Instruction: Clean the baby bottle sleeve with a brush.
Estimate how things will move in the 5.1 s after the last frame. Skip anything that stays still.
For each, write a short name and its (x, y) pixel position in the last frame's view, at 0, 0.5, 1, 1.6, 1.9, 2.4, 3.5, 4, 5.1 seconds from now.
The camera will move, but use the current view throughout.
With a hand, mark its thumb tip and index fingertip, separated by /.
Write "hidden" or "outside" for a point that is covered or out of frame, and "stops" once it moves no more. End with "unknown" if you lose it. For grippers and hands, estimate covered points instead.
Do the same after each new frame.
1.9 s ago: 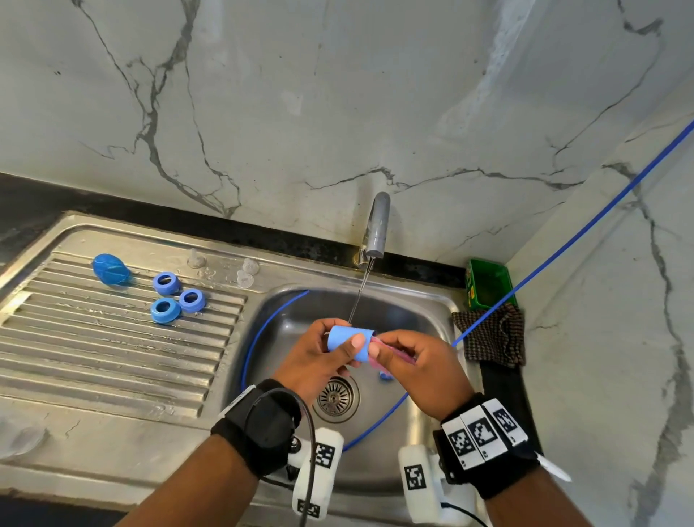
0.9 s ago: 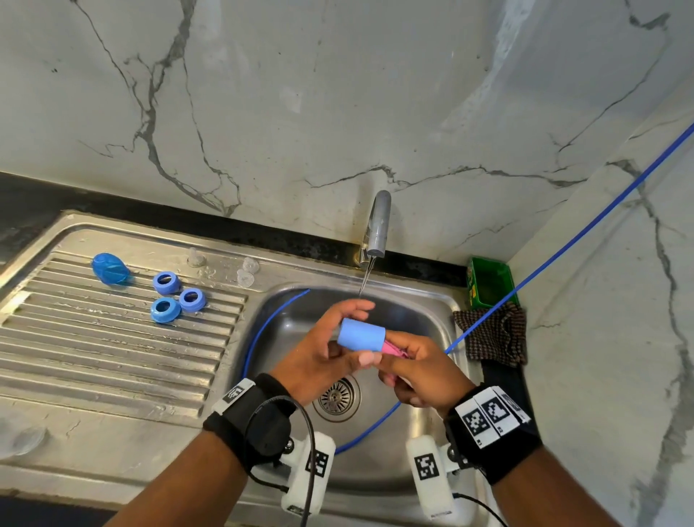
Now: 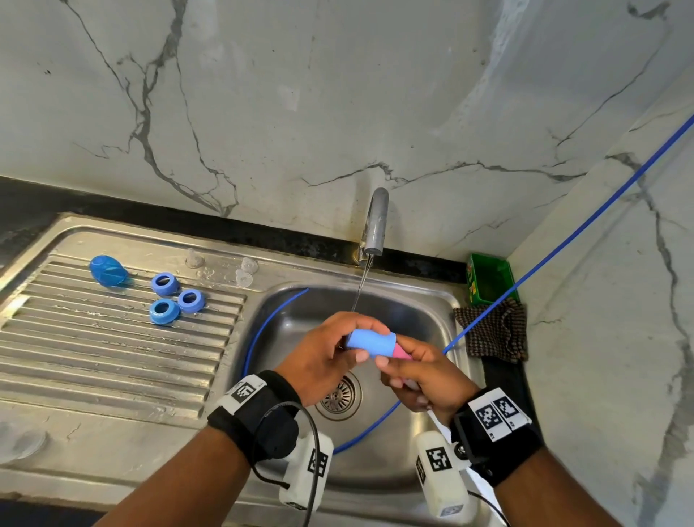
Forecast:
blue cylindrical bottle sleeve: (371, 342) (363, 346) (359, 344) (365, 337) (366, 338) (359, 342) (357, 341) (356, 342) (346, 304)
pink sponge brush with white handle: (400, 352) (393, 356) (387, 358) (394, 351) (393, 352) (388, 355) (387, 356) (386, 357) (383, 327)
left hand: (369, 353)/(383, 331) (357, 327)/(361, 342) (357, 328)/(356, 336) (356, 331)/(363, 319) (364, 327)/(359, 320) (356, 316)/(352, 337) (356, 312)/(352, 341) (356, 317)/(354, 352) (336, 296)/(348, 300)
right hand: (377, 359)/(365, 343) (365, 361)/(357, 357) (357, 368)/(352, 355) (367, 357)/(361, 340) (367, 357)/(358, 343) (359, 359)/(356, 350) (355, 364)/(352, 343) (356, 367)/(351, 340) (367, 340)/(365, 313)

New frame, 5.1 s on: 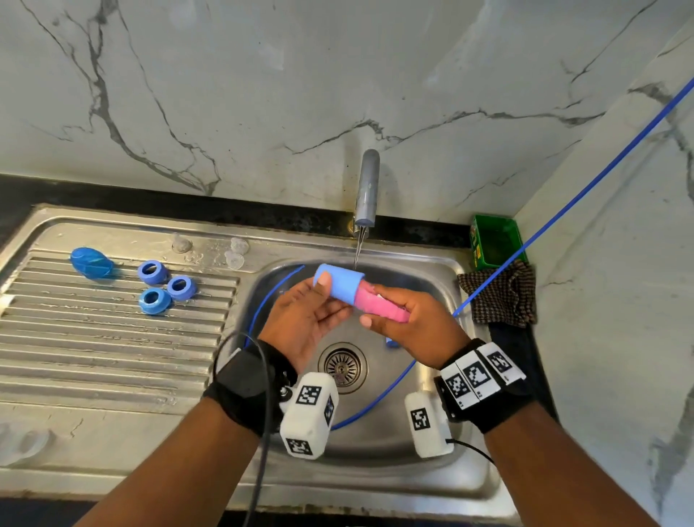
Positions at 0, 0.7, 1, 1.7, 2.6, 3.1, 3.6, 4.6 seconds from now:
blue cylindrical bottle sleeve: (339, 283) (363, 269) (368, 271) (355, 276) (355, 251) (351, 257) (345, 296) (105, 284)
pink sponge brush with white handle: (381, 304) (409, 299) (404, 298) (407, 306) (422, 321) (422, 329) (411, 337) (333, 317)
left hand: (327, 275)/(342, 278) (377, 282)/(371, 257) (373, 280)/(367, 257) (361, 290)/(355, 256) (364, 270)/(354, 240) (349, 242)/(366, 260) (350, 293)/(340, 293) (106, 291)/(83, 272)
right hand: (364, 319)/(360, 290) (402, 315)/(402, 289) (396, 314)/(395, 287) (398, 321)/(399, 293) (411, 337)/(417, 310) (411, 345)/(413, 314) (399, 354)/(399, 325) (324, 335)/(320, 310)

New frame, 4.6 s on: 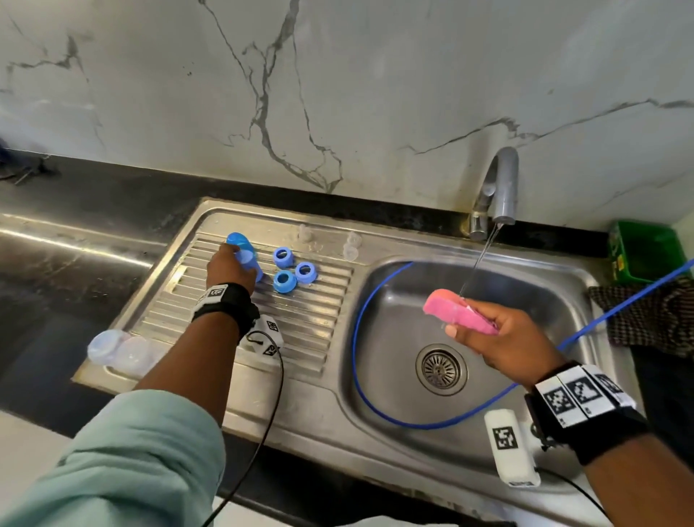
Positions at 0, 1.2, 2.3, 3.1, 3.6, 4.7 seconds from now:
blue cylindrical bottle sleeve: hidden (490, 336) (465, 289) (478, 342) (482, 349) (488, 343)
pink sponge brush with white handle: (458, 312) (572, 343) (547, 314) (500, 320) (495, 323) (509, 322)
left hand: (252, 269)/(237, 252) (493, 342)/(469, 334) (474, 303)/(467, 280) (509, 350)/(509, 322) (508, 353)/(517, 337) (509, 351)/(525, 338)
right hand: (447, 328)/(445, 303) (562, 355)/(559, 337) (538, 330)/(543, 304) (509, 342)/(502, 296) (505, 347)/(494, 302) (517, 342)/(508, 300)

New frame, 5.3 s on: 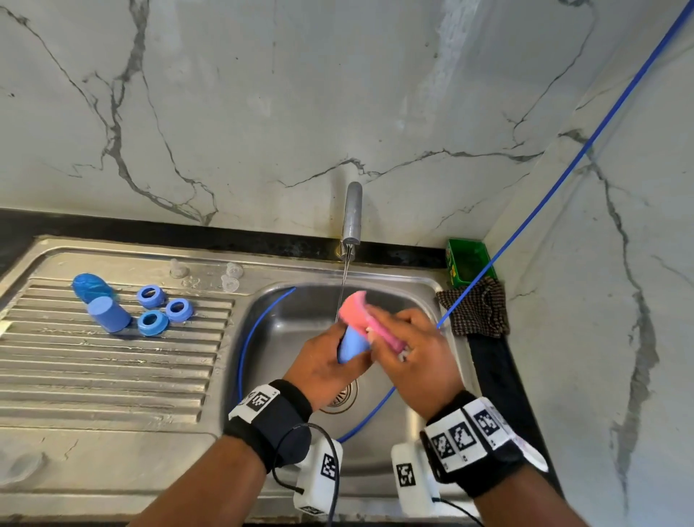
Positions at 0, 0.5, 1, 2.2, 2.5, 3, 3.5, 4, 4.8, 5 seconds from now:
blue cylindrical bottle sleeve: (352, 344) (352, 346) (348, 351) (348, 332) (338, 350) (342, 349) (338, 352) (336, 345) stops
pink sponge brush with white handle: (367, 319) (373, 321) (364, 330) (345, 349) (356, 330) (358, 328) (349, 330) (347, 327) (357, 320) (347, 326)
left hand: (372, 353)/(366, 346) (346, 327)/(367, 346) (349, 319)/(368, 344) (337, 319)/(368, 333) (340, 316)/(367, 329) (339, 320)/(365, 328) (335, 320)/(369, 329) (334, 318)/(365, 325) (332, 324)/(359, 325) (333, 320)/(357, 325)
right hand: (372, 337)/(367, 305) (378, 339)/(376, 303) (379, 348)/(369, 313) (359, 364)/(345, 328) (366, 349)/(357, 313) (369, 348)/(359, 312) (362, 348)/(352, 312) (359, 346)/(350, 309) (362, 338)/(353, 306) (359, 343)/(349, 309)

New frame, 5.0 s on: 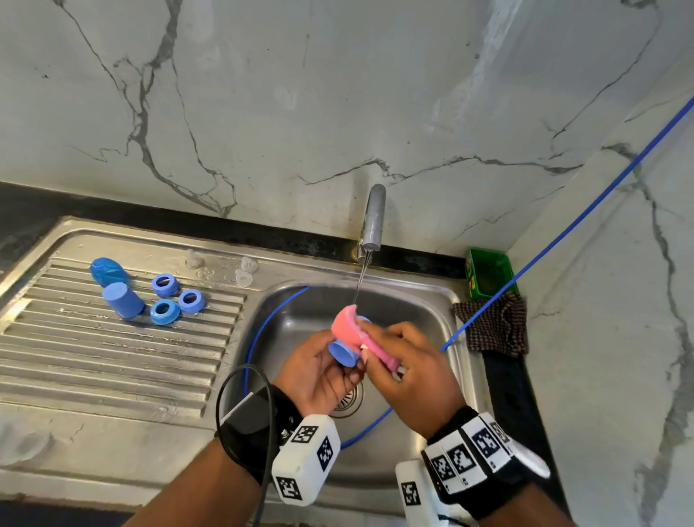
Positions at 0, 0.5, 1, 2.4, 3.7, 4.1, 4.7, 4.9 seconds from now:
blue cylindrical bottle sleeve: (344, 351) (351, 343) (356, 337) (363, 340) (349, 337) (361, 350) (364, 346) (363, 345)
pink sponge brush with white handle: (360, 336) (372, 328) (381, 323) (391, 325) (403, 345) (399, 361) (389, 361) (390, 360)
left hand: (346, 327)/(370, 334) (342, 328)/(365, 335) (336, 322)/(367, 338) (350, 332)/(370, 326) (363, 348)/(361, 321) (376, 359)/(378, 334) (378, 342)/(385, 332) (378, 336)/(380, 332)
right hand: (371, 355)/(363, 318) (376, 349)/(371, 310) (381, 346)/(378, 309) (394, 344)/(392, 308) (410, 355)/(397, 331) (384, 366)/(379, 364) (379, 373)/(371, 358) (377, 372)/(368, 345)

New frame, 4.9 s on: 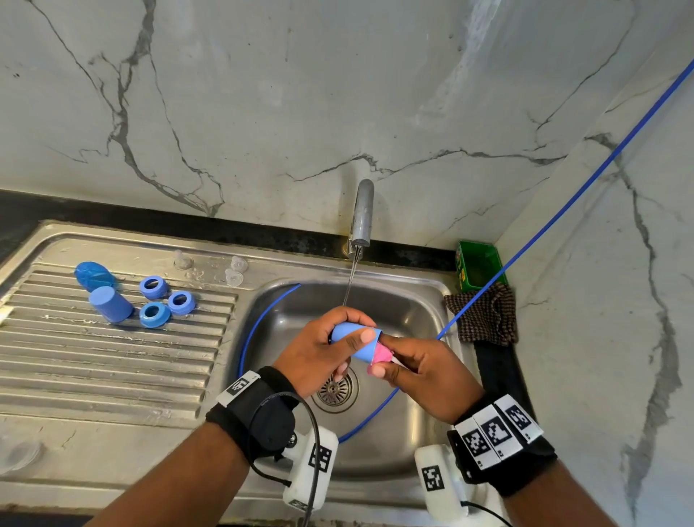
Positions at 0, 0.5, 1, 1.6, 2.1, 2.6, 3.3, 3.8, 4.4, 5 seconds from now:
blue cylindrical bottle sleeve: (356, 340) (365, 328) (365, 328) (366, 341) (357, 339) (353, 344) (338, 313) (345, 293) (347, 291) (351, 268)
pink sponge brush with white handle: (383, 354) (395, 342) (393, 342) (394, 349) (385, 350) (379, 360) (376, 329) (401, 322) stops
left hand: (370, 331)/(372, 327) (366, 339)/(371, 305) (377, 308)/(373, 313) (369, 315)/(366, 333) (353, 311)/(353, 352) (353, 315)/(354, 349) (337, 306)/(337, 299) (353, 300)/(348, 279) (352, 299)/(344, 284) (354, 286)/(349, 253)
right hand: (371, 367)/(361, 340) (380, 348)/(372, 344) (378, 351)/(370, 331) (379, 356)/(370, 335) (370, 359)/(366, 327) (374, 372)/(366, 341) (376, 333)/(388, 355) (412, 336)/(416, 357) (410, 331)/(408, 347) (413, 331)/(411, 348)

